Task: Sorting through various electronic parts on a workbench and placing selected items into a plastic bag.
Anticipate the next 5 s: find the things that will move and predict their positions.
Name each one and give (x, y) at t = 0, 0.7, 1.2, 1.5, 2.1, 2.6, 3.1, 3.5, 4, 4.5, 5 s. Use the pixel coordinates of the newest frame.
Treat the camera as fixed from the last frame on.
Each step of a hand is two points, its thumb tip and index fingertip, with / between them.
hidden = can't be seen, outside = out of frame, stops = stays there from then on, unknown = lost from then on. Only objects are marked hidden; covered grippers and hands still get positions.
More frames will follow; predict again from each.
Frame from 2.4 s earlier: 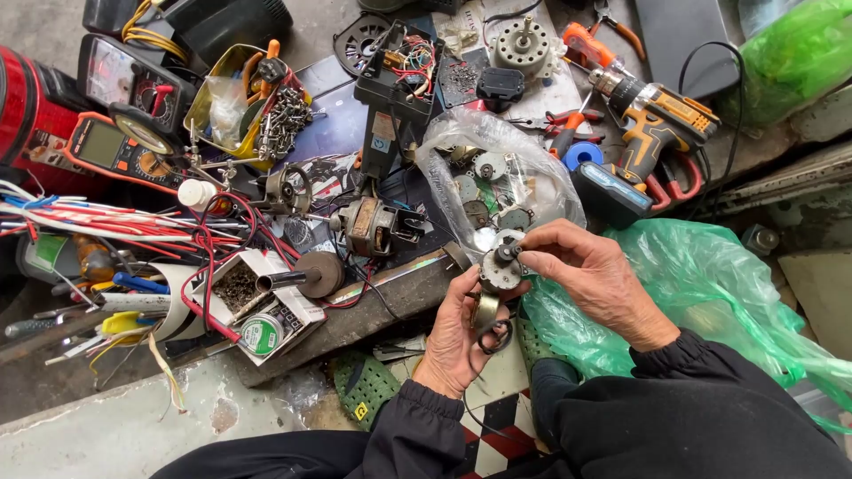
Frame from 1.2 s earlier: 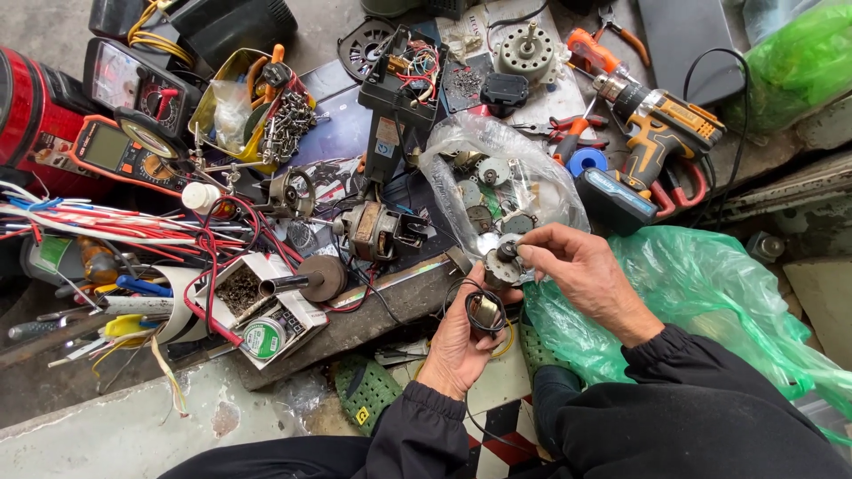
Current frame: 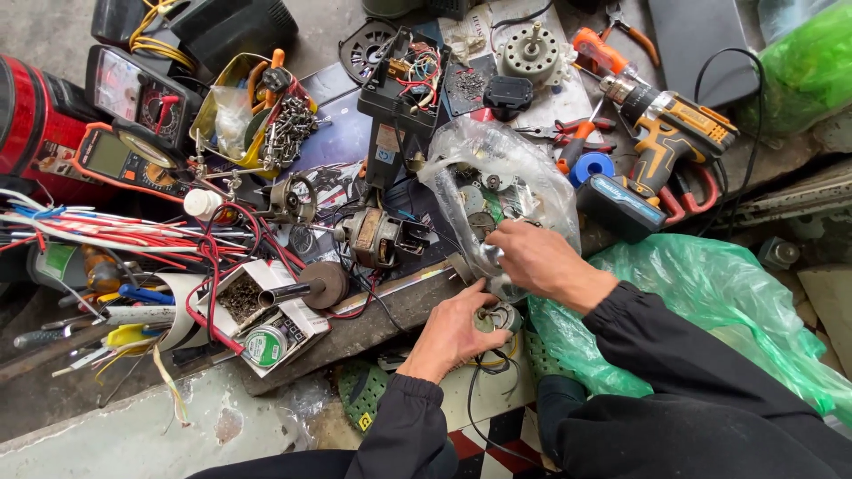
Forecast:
tarnished round motor with short shaft: hidden (503, 230) (515, 226) (526, 214) (553, 213) (554, 210) (551, 221) (538, 222) (479, 203) stops
right hand: (503, 261)/(496, 251) (503, 258)/(511, 217) (532, 240)/(535, 201) (557, 219)/(539, 196) (599, 199)/(545, 212) (596, 196)/(543, 211) (600, 204)/(546, 214) (581, 217)/(544, 192) (528, 241)/(513, 226) (515, 255)/(530, 223) (523, 261)/(541, 222)

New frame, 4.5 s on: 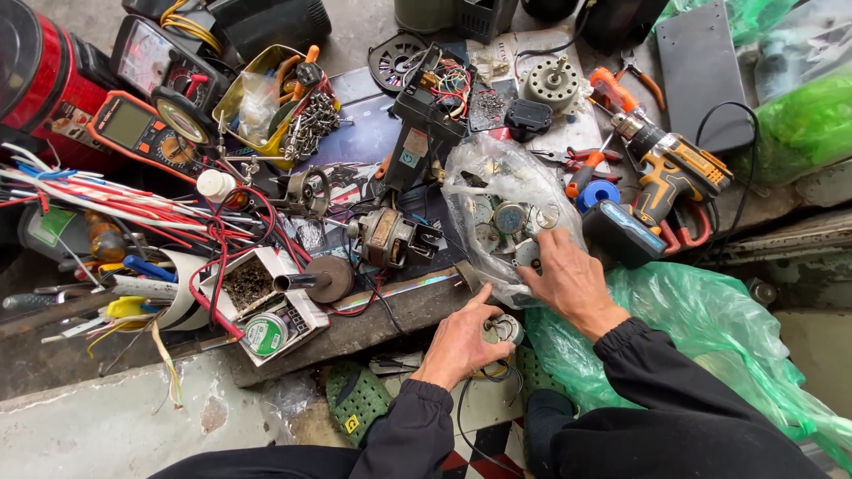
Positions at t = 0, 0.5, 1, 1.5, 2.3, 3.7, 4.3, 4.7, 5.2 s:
silver round motor with black knob: (505, 329) (502, 329) (502, 330) (505, 331) (504, 330) (521, 300) stops
small silver round motor: (528, 251) (530, 253) (537, 239) (549, 202) stops
grey round metal motor: hidden hidden hidden hidden (529, 230) (512, 240) stops
left hand: (508, 351)/(503, 318) (508, 352)/(502, 318) (507, 353)/(500, 320) (507, 350)/(501, 319) (507, 348)/(501, 315) (517, 318)/(507, 290) (520, 318)/(510, 284) stops
right hand: (521, 271)/(538, 242) (529, 278)/(548, 242) (537, 260)/(550, 226) (501, 247)/(500, 232) (545, 234)/(535, 239) (524, 253)/(524, 242) stops

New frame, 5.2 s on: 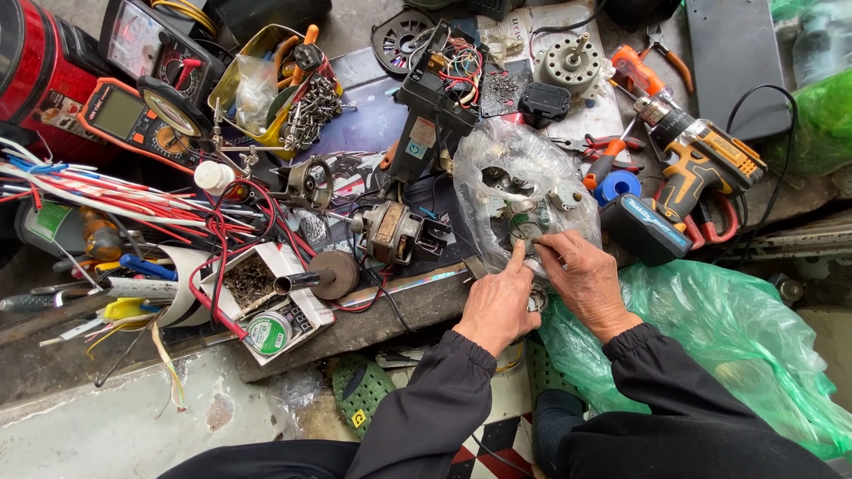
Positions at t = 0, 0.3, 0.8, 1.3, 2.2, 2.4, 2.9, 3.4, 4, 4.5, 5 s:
silver round motor with black knob: (535, 299) (534, 298) (533, 299) (541, 332) (500, 334) (467, 318) (446, 292) (423, 253) (447, 282) (485, 272) (492, 272)
brass round motor with black wires: hidden hidden hidden (519, 351) (471, 361) (455, 363) (440, 347) (406, 301) (380, 322) (361, 338) (365, 332)
grey round metal motor: (527, 236) (526, 236) (526, 235) (561, 235) (584, 236) (556, 225) (532, 216) stops
left hand: (530, 316)/(524, 280) (528, 316)/(521, 283) (527, 316)/(522, 285) (552, 360)/(525, 318) (511, 355)/(485, 328) (468, 341)/(451, 309) (432, 317)/(445, 321) (431, 282)/(418, 232) (363, 347)/(370, 316) (344, 334)/(347, 310) (348, 332)/(352, 302)
right hand: (539, 248)/(539, 246) (536, 246)/(538, 243) (537, 247)/(537, 243) (580, 240)/(577, 232) (611, 233)/(597, 236) (568, 222)/(558, 227) (559, 221)/(552, 203) (474, 239)/(465, 215) (475, 280)/(449, 267) (516, 271)/(484, 255) (519, 269)/(488, 257)

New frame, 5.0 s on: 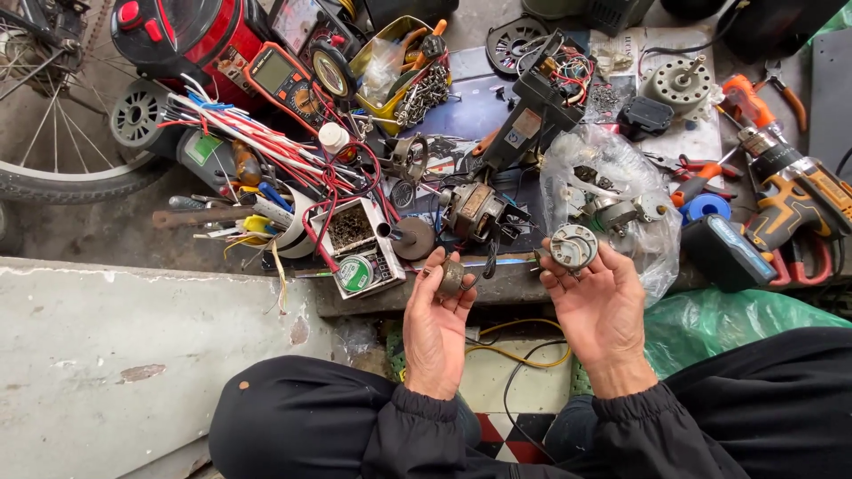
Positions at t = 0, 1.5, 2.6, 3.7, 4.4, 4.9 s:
silver round motor with black knob: (572, 247) (562, 262) (576, 260) (560, 262) (511, 276) (488, 277)
brass round motor with black wires: (449, 278) (483, 277) (468, 274) hidden hidden hidden
left hand: (436, 272)/(440, 252) (460, 267)/(475, 261) (460, 278)/(485, 268) (567, 284)/(555, 241) (510, 286)/(507, 258) (475, 279)/(487, 275)
right hand: (600, 246)/(569, 235) (593, 261)/(565, 247) (607, 257)/(580, 247) (606, 259)/(572, 253) (535, 270)/(529, 266) (587, 311)/(623, 311)

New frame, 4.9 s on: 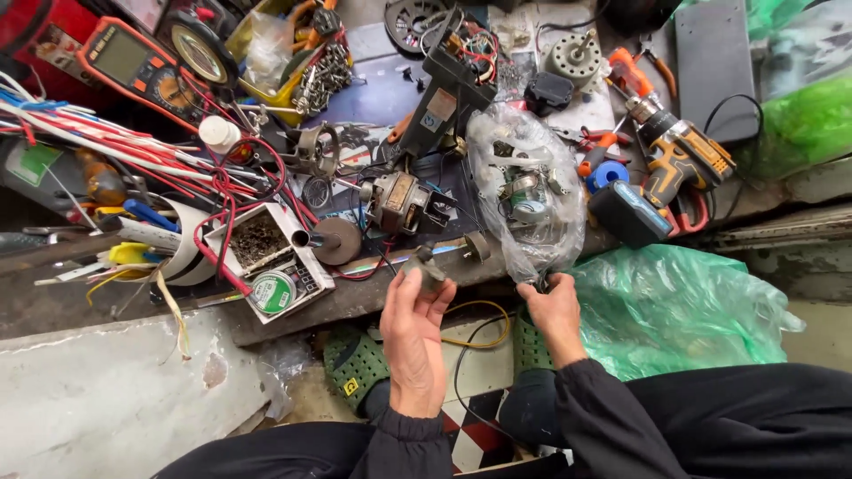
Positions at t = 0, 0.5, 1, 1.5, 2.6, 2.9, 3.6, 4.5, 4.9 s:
silver round motor with black knob: (426, 271) (421, 258) (402, 267) (386, 277) (443, 293) (462, 301) (469, 301) stops
brass round motor with black wires: hidden (559, 311) (607, 280) (553, 162) (534, 155) stops
left hand: (413, 276)/(424, 269) (409, 265)/(413, 257) (390, 274)/(391, 253) (376, 285)/(374, 265) (435, 302)/(440, 267) (459, 311)/(455, 276) (472, 316)/(463, 277) stops
right hand: (520, 285)/(551, 279) (598, 300)/(594, 310) (629, 230)/(625, 263) (615, 118)/(595, 139) (471, 278)/(465, 272) (485, 281)/(481, 279) (493, 282)/(489, 280) stops

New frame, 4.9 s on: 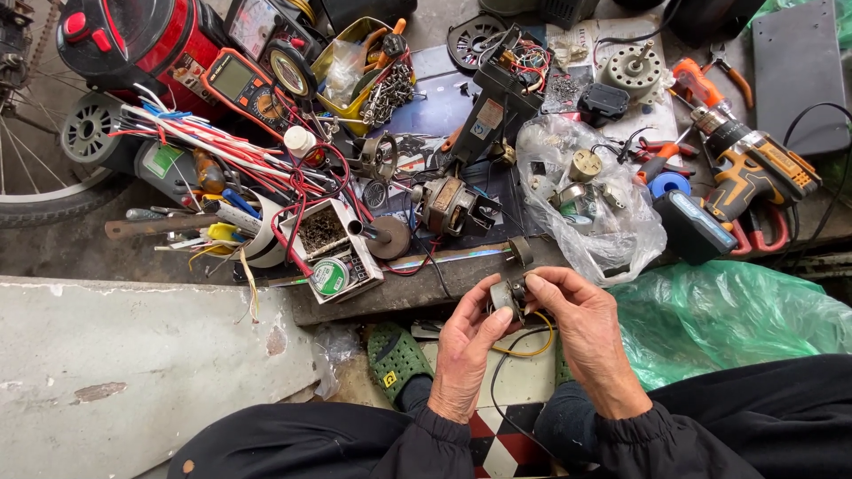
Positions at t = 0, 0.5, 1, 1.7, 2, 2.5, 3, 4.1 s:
silver round motor with black knob: (507, 298) (507, 296) (508, 298) (496, 299) (496, 300) (497, 305) (491, 303) (487, 308)
left hand: (506, 312)/(501, 277) (508, 311)/(501, 278) (507, 312)/(501, 279) (493, 302)/(495, 274) (490, 303)/(494, 275) (475, 294)/(499, 306) stops
right hand: (531, 282)/(527, 281) (532, 283)/(528, 282) (533, 282)/(527, 282) (514, 303)/(512, 284) (514, 303)/(512, 286) (509, 309)/(507, 290) (514, 300)/(511, 296) (498, 306)/(505, 287)

